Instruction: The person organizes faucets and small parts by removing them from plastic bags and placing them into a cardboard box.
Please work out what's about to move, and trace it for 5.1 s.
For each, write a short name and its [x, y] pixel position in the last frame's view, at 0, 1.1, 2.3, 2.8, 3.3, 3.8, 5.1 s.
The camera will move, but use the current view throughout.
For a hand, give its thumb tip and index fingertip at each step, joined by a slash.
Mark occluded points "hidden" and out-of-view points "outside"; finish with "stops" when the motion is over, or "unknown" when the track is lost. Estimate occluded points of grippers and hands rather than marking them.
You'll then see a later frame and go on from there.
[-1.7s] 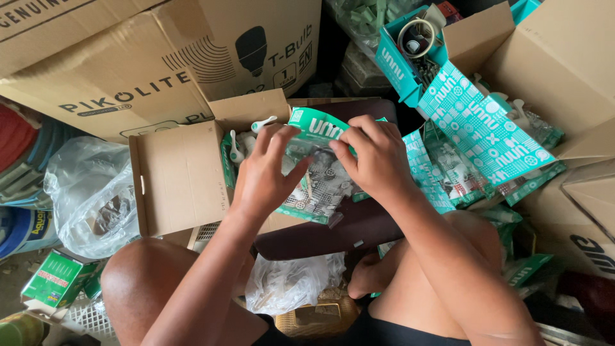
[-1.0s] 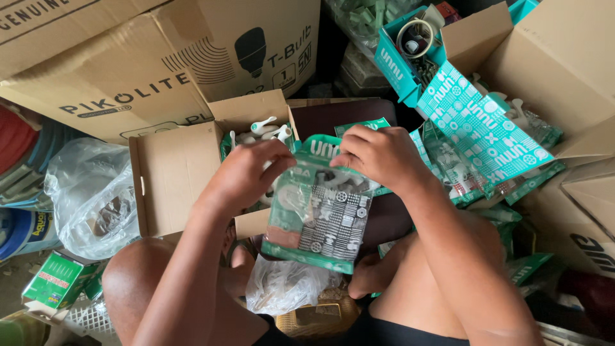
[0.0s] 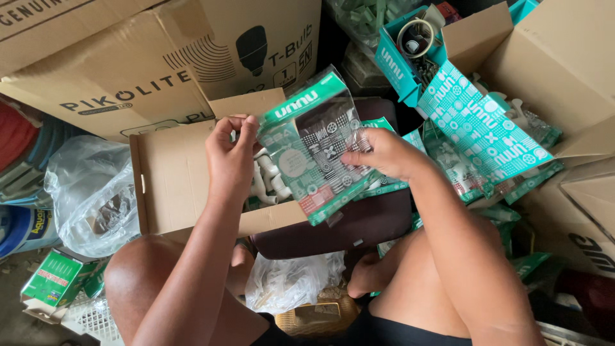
green and clear UNNU plastic bag: [315, 146] [307, 153] [280, 136] [297, 170] [286, 169] [286, 166] [306, 159]
white plastic faucet: hidden hidden [352, 158] [336, 147] [322, 137] [314, 144] [292, 177]
left hand: [254, 124]/[257, 133] [282, 130]/[291, 140] [252, 125]/[262, 136] [288, 139]/[288, 160] [286, 133]/[294, 152] [278, 128]/[290, 143] [289, 140]/[294, 159]
right hand: [341, 161]/[343, 154] [356, 121]/[353, 130] [369, 173]/[367, 160] [336, 171]/[340, 152] [332, 165]/[336, 146] [338, 160]/[329, 140] [304, 189]/[300, 167]

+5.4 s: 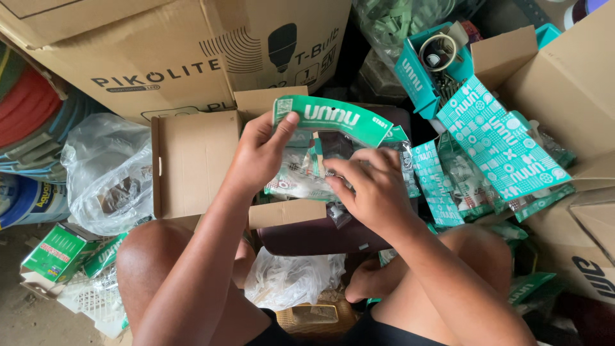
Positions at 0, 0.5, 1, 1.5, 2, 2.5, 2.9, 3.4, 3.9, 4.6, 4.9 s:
green and clear UNNU plastic bag: [322, 149] [310, 129] [302, 127] [303, 128] [326, 143] [340, 152] [330, 141] [324, 145] [335, 135] stops
white plastic faucet: [309, 183] [300, 157] [297, 159] [297, 159] [311, 164] [310, 168] [310, 173] [327, 185] [334, 177] stops
left hand: [307, 120]/[316, 138] [286, 107]/[296, 125] [277, 100]/[287, 122] [283, 100]/[292, 122] [311, 125]/[318, 138] [323, 138]/[325, 152] [310, 123]/[315, 143] [283, 110]/[295, 117] [305, 138]/[314, 133] [279, 128]/[309, 128] [302, 127]/[311, 132]
right hand: [328, 182]/[326, 167] [377, 163]/[375, 156] [361, 196]/[364, 184] [363, 183]/[371, 169] [327, 178]/[342, 158] [325, 172]/[349, 140] [355, 162]/[374, 143] [358, 162]/[353, 153] [369, 142]/[365, 141] [389, 136]/[381, 135] [394, 132]/[369, 133]

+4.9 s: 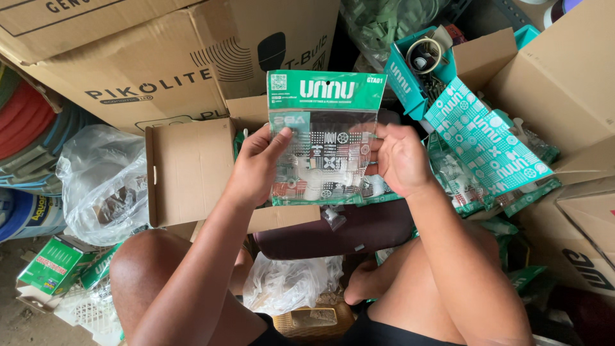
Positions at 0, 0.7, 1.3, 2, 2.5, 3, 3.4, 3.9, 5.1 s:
green and clear UNNU plastic bag: [324, 137] [338, 126] [402, 122] [381, 146] stops
white plastic faucet: [322, 178] [340, 165] [366, 171] [387, 176] stops
green and clear UNNU plastic bag: hidden hidden hidden hidden hidden hidden [305, 169] [289, 116] [329, 176]
right hand: [383, 134]/[359, 136] [375, 151]/[371, 149] [395, 158]/[412, 145] [344, 187]/[352, 173] [341, 196]/[342, 181] [334, 189]/[335, 172] [312, 186]/[327, 182] [312, 189]/[327, 187] [352, 154]/[354, 148]

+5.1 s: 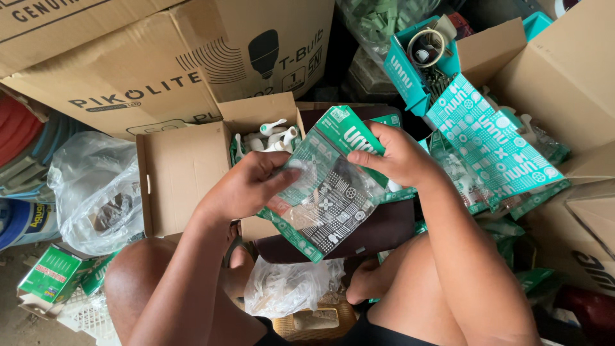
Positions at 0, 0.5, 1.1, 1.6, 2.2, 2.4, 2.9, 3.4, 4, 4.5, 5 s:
green and clear UNNU plastic bag: [325, 185] [315, 179] [323, 207] [312, 193] [308, 176] [301, 178] [295, 182] [299, 192] [292, 180] [305, 205] [290, 180]
left hand: [295, 181]/[296, 191] [301, 171]/[300, 182] [317, 177]/[297, 188] [308, 199]/[296, 166] [299, 190]/[290, 171] [291, 191]/[281, 164] [281, 193]/[276, 162] [284, 176]/[279, 171] [264, 134]/[262, 149] [285, 176]/[277, 133] [283, 167]/[271, 165]
right hand: [348, 161]/[351, 154] [333, 157]/[348, 116] [319, 162]/[319, 161] [345, 140]/[341, 148] [319, 171]/[339, 148] [336, 159]/[342, 157] [340, 164]/[344, 160] [336, 157]/[334, 162] [334, 162]/[341, 125] [331, 155]/[329, 136] [297, 200]/[294, 176]

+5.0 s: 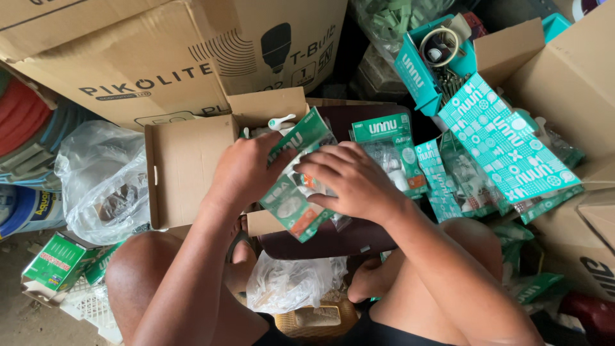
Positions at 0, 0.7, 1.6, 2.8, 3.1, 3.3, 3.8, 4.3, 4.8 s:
green and clear UNNU plastic bag: [300, 176] [260, 133] [243, 130] [296, 174] [296, 181] [295, 178] [282, 183] [257, 154] [268, 156]
white plastic faucet: hidden hidden [289, 170] [317, 165] [313, 166] [296, 177] [286, 194] [256, 162] [263, 171]
left hand: [292, 162]/[281, 159] [226, 121]/[218, 124] [198, 122]/[187, 126] [282, 155]/[277, 148] [288, 157]/[284, 153] [288, 157]/[283, 153] [283, 160]/[277, 154] [248, 137]/[240, 136] [261, 139]/[252, 135]
right hand: [306, 196]/[304, 171] [323, 158]/[321, 138] [297, 175]/[294, 166] [330, 167]/[329, 150] [313, 168]/[327, 151] [299, 181]/[312, 157] [320, 155]/[327, 142] [340, 187]/[343, 185] [351, 203]/[353, 199]

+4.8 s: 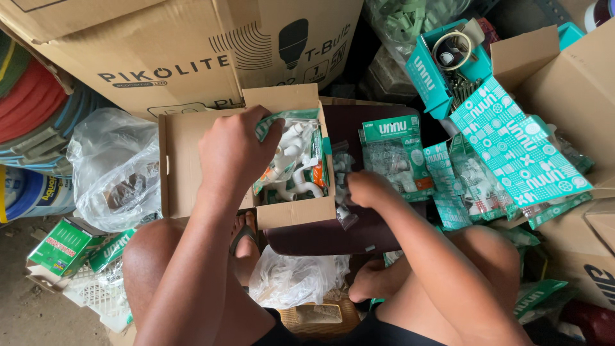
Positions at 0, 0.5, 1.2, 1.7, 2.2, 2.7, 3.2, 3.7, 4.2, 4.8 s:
green and clear UNNU plastic bag: [283, 149] [291, 154] [302, 162] [305, 175] [313, 177] [341, 128] [339, 126] [343, 132] [347, 130] [363, 114]
white plastic faucet: [279, 163] [288, 169] [298, 178] [306, 192] [318, 196] [337, 165] [340, 163] [342, 166] [350, 164] [376, 140]
small grey fitting in clear wrap: hidden [356, 165] [336, 166] hidden hidden hidden hidden hidden hidden hidden
left hand: [278, 131]/[269, 127] [291, 136]/[283, 131] [304, 147]/[296, 140] [306, 156]/[304, 144] [283, 183]/[284, 133] [304, 136]/[311, 147] [295, 127]/[311, 127] [306, 131]/[319, 135] [300, 127]/[315, 138] [300, 113]/[318, 119]
right hand: [359, 201]/[361, 198] [363, 176]/[360, 170] [335, 178]/[329, 177] [331, 189]/[326, 163] [347, 166]/[334, 170] [384, 135]/[375, 133] [395, 133]/[382, 132] [378, 138]/[374, 132] [397, 126]/[388, 126] [404, 146]/[402, 124]

